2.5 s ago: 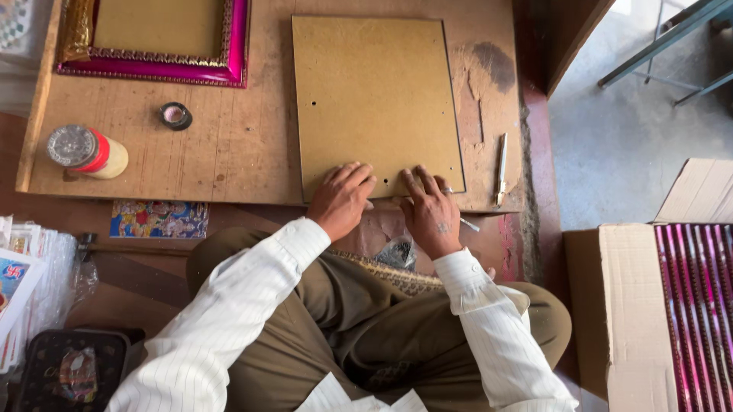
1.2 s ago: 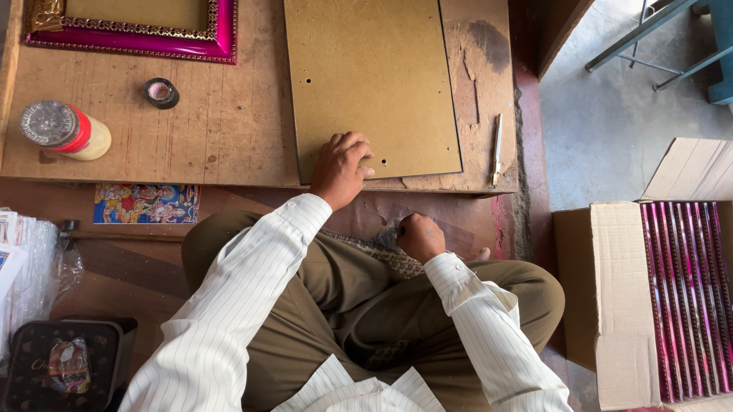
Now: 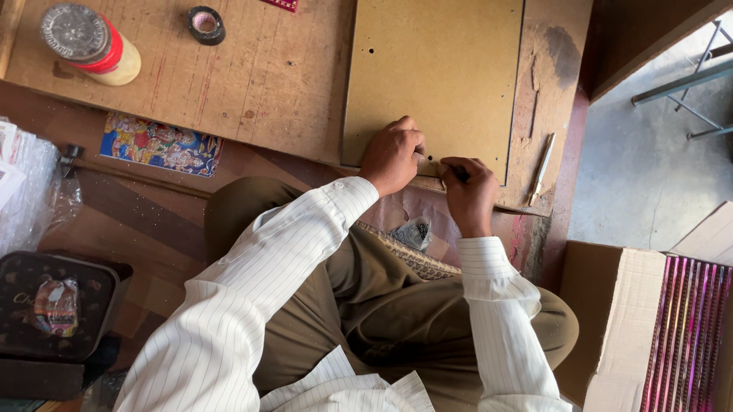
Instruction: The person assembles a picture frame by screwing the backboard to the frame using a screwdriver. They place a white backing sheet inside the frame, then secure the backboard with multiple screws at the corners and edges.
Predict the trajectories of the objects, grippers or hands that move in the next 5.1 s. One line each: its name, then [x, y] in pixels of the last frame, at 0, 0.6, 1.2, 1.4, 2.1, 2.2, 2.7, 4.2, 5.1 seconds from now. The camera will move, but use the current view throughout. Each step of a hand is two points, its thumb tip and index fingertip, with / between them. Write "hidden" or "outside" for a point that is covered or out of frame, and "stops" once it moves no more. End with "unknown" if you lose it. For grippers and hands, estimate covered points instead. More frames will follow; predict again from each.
black-handled screwdriver: [460, 174] [453, 171] [453, 167] [452, 167] [494, 166] [481, 165] [474, 167] [468, 142] [462, 142]
left hand: [417, 155]/[416, 156] [417, 155]/[420, 158] [420, 153]/[420, 156] [419, 153]/[419, 156] [425, 159]/[423, 161] [424, 159]/[422, 161] [425, 160]/[425, 161] [445, 158]/[445, 152] [443, 161]/[444, 155]
right hand: [443, 168]/[444, 161] [436, 167]/[438, 161] [437, 165]/[435, 162] [437, 164]/[436, 160] [490, 155]/[513, 131] [477, 153]/[496, 130] [471, 165]/[504, 139] [458, 144]/[485, 117] [466, 145]/[478, 105]

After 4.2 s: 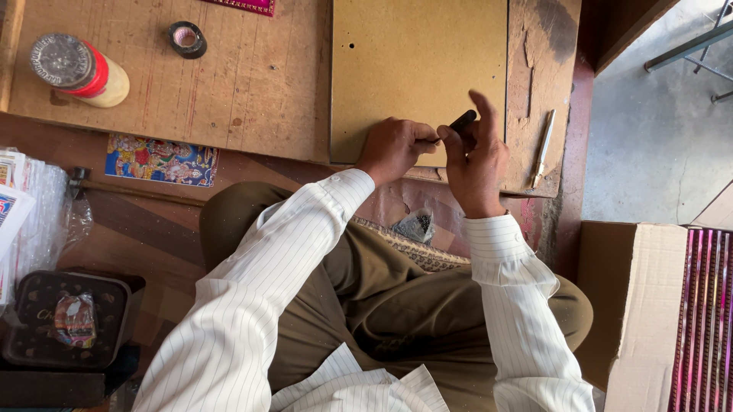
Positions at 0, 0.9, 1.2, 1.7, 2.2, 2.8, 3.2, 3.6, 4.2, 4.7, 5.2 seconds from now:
black-handled screwdriver: [456, 126] [449, 127] [450, 130] [453, 131] [458, 137] [446, 139] [448, 138] [452, 138] [449, 139] stops
right hand: [446, 129]/[471, 99] [455, 130]/[460, 87] [447, 129]/[460, 89] [441, 124]/[457, 109] [446, 126]/[468, 126] [448, 131]/[458, 113] [448, 130]/[462, 122] [446, 131]/[462, 122] [454, 131]/[460, 110] [453, 130]/[454, 109] [450, 134]/[450, 124]

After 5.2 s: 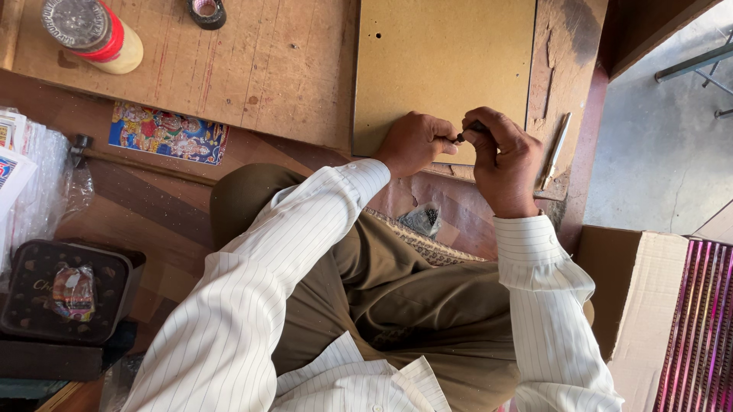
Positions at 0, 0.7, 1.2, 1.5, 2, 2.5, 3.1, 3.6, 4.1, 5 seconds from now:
right hand: [471, 129]/[472, 119] [477, 124]/[484, 92] [483, 121]/[479, 87] [481, 122]/[474, 89] [471, 130]/[479, 116] [481, 128]/[479, 109] [480, 125]/[489, 100] [483, 125]/[482, 98] [473, 123]/[486, 112] [476, 122]/[473, 98]

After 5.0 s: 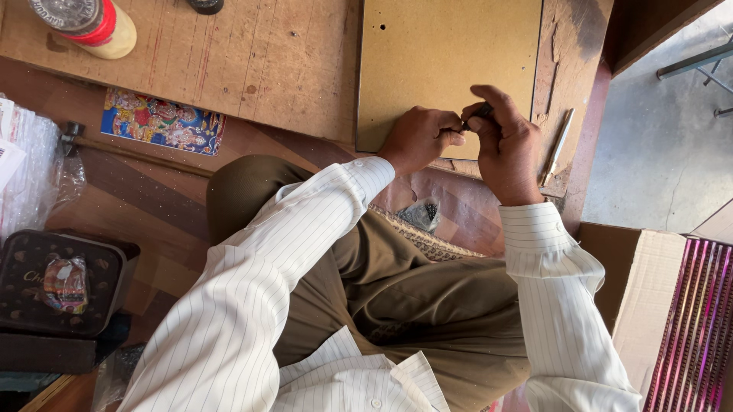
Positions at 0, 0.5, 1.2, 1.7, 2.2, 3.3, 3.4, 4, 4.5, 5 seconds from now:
picture frame with brown backboard: [449, 62] [449, 62] [449, 62] [449, 62] [449, 62] [451, 60] [452, 58] [427, 68] [427, 62] [431, 60]
black-handled screwdriver: [471, 119] [478, 123] [475, 125] [475, 130] [478, 131] [482, 170] [493, 167] [478, 228] [450, 227] [449, 230]
left hand: [465, 138]/[462, 133] [462, 140]/[462, 134] [461, 142]/[462, 133] [464, 141]/[461, 136] [464, 142]/[463, 138] [378, 67]/[362, 54] [384, 80]/[366, 67] [426, 156]/[424, 179] [439, 156]/[441, 175] [456, 151]/[448, 161]
right hand: [478, 116]/[476, 91] [469, 115]/[491, 116] [469, 117]/[483, 115] [480, 120]/[485, 102] [479, 123]/[489, 120] [465, 153]/[465, 159] [472, 153]/[475, 155] [449, 204]/[451, 204] [421, 217]/[424, 219] [421, 219]/[425, 217]

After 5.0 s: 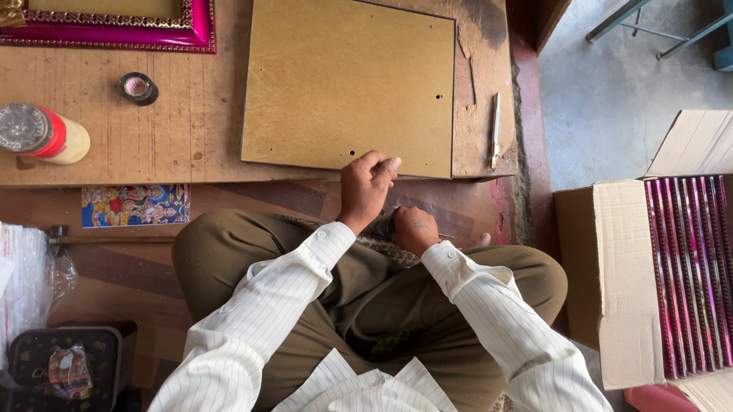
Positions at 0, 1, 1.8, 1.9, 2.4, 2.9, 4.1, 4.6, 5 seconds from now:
black-handled screwdriver: [428, 232] [428, 218] [451, 194] [451, 193] [452, 193] [455, 192] [468, 156] [473, 157] [469, 152]
left hand: [397, 158]/[394, 170] [412, 187]/[415, 187] [414, 165]/[414, 165] [413, 163]/[414, 162] [412, 164]/[414, 160] [415, 160]/[416, 158] [416, 157]/[419, 159] [418, 156]/[418, 156] [422, 159]/[422, 159]
right hand: [399, 229]/[403, 226] [426, 190]/[422, 195] [434, 176]/[437, 174] [434, 175]/[436, 174] [436, 175]/[438, 172] [438, 175]/[440, 172] [462, 141]/[483, 116] [468, 151]/[499, 121] [464, 148]/[494, 117]

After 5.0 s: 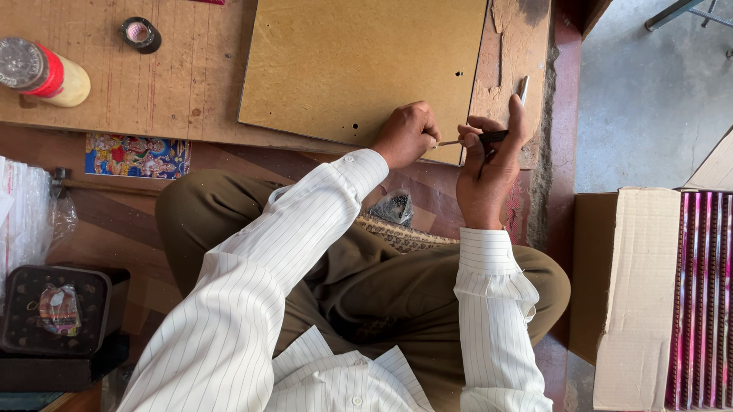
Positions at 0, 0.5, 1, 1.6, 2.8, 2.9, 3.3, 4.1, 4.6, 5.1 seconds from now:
black-handled screwdriver: [480, 138] [476, 132] [477, 130] [473, 130] [475, 128] [474, 130] [472, 129] [474, 127] [469, 122] [475, 125]
left hand: [433, 141]/[433, 142] [446, 145]/[450, 139] [445, 143]/[449, 136] [443, 144]/[448, 137] [445, 145]/[449, 138] stops
right hand: [477, 133]/[513, 101] [471, 132]/[501, 95] [464, 130]/[491, 95] [464, 132]/[485, 98] [467, 123]/[488, 113] [467, 124]/[491, 109] [464, 122]/[484, 115] [477, 117]/[488, 108] [473, 117]/[485, 104] [479, 115]/[490, 110]

